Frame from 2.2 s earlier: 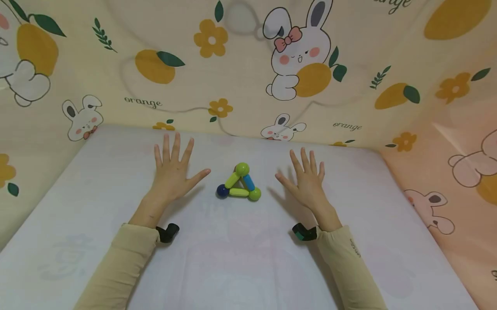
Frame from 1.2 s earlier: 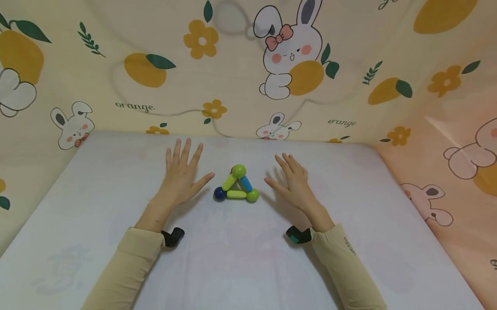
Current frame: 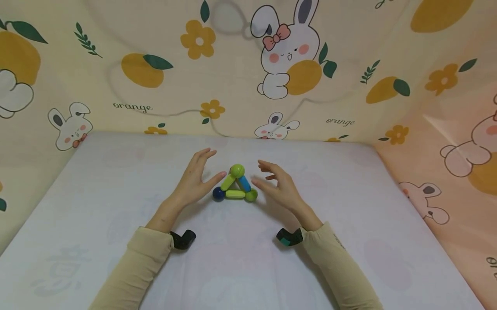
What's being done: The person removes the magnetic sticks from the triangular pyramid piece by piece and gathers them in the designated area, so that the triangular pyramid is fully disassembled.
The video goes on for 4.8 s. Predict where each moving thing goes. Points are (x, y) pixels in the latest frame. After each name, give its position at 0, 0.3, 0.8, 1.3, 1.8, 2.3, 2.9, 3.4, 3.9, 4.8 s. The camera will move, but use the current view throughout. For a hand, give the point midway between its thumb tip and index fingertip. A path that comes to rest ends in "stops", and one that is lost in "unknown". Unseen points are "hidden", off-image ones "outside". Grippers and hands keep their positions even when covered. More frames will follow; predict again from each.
green magnetic ball: (237, 171) (237, 171) (237, 171) (237, 171) (237, 170) (238, 170) (233, 166) (228, 164) (225, 164) (217, 163)
blue magnetic stick: (244, 183) (244, 183) (244, 183) (244, 182) (244, 181) (244, 181) (247, 179) (251, 176) (254, 174) (261, 172)
left hand: (225, 162) (229, 164) (237, 166) (242, 168) (244, 169) (245, 170) (240, 166) (235, 164) (232, 163) (225, 160)
right hand: (261, 171) (258, 173) (253, 176) (249, 179) (248, 183) (248, 183) (251, 182) (254, 179) (257, 177) (262, 173)

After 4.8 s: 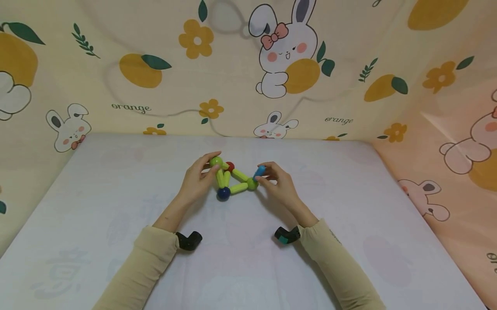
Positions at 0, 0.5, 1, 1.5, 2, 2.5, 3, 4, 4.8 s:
green magnetic ball: (217, 163) (213, 165) (210, 169) (210, 171) (208, 173) (208, 177) (210, 181) stops
lime green magnetic stick: (221, 178) (220, 179) (220, 181) (222, 182) (220, 183) (221, 186) (223, 188) stops
blue magnetic stick: (260, 171) (264, 172) (268, 173) (271, 174) (273, 174) (274, 175) (277, 177) stops
left hand: (224, 159) (220, 162) (217, 166) (216, 168) (215, 171) (213, 175) (216, 179) stops
right hand: (262, 172) (266, 172) (272, 172) (276, 172) (278, 173) (281, 174) (284, 176) (287, 178) (286, 180)

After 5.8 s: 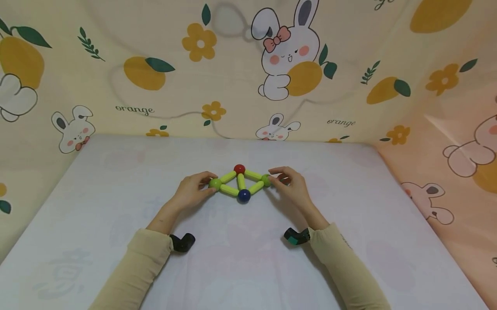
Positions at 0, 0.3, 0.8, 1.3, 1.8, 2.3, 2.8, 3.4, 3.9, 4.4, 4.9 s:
right hand: (275, 175) (267, 176) (255, 180) (246, 182) (240, 185) (235, 189) (235, 190) (238, 196) (240, 187) (238, 176) (234, 174)

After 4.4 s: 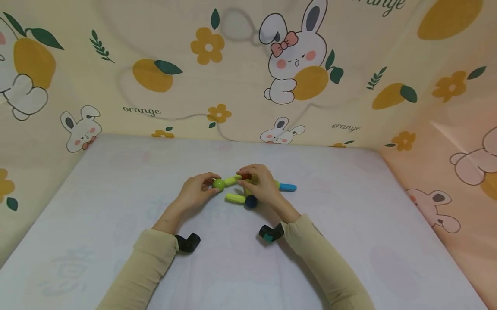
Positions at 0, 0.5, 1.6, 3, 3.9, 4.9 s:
green magnetic ball: (219, 184) (219, 185) (219, 185) (215, 182) (199, 169) (192, 165)
left hand: (224, 184) (224, 184) (224, 184) (220, 182) (203, 168) (196, 164)

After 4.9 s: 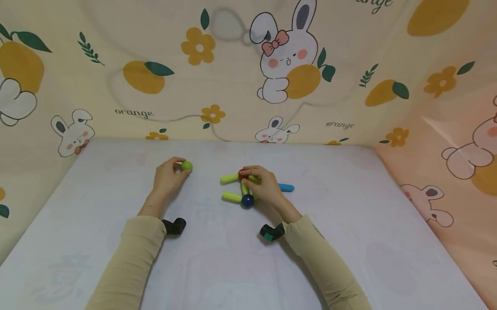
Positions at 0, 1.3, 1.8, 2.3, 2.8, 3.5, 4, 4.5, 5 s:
left hand: (190, 166) (194, 172) (207, 179) (217, 186) (225, 189) (232, 193) (232, 198) stops
right hand: (246, 177) (255, 178) (258, 185) (258, 191) (255, 197) stops

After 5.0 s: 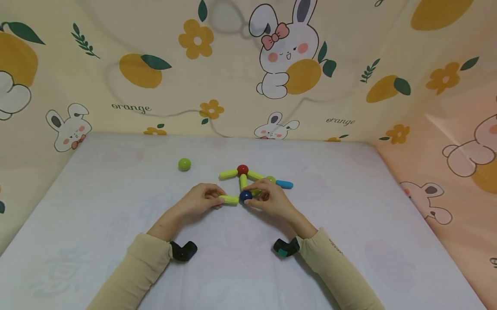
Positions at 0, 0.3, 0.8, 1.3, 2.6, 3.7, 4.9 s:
lime green magnetic stick: (228, 200) (223, 199) (212, 193) (201, 189) (189, 180) (185, 182) (185, 182)
left hand: (229, 198) (224, 200) (213, 194) (202, 188) (189, 179) (198, 175) (221, 176)
right hand: (251, 196) (254, 196) (254, 196) (254, 196) (253, 199) (253, 195) (252, 173)

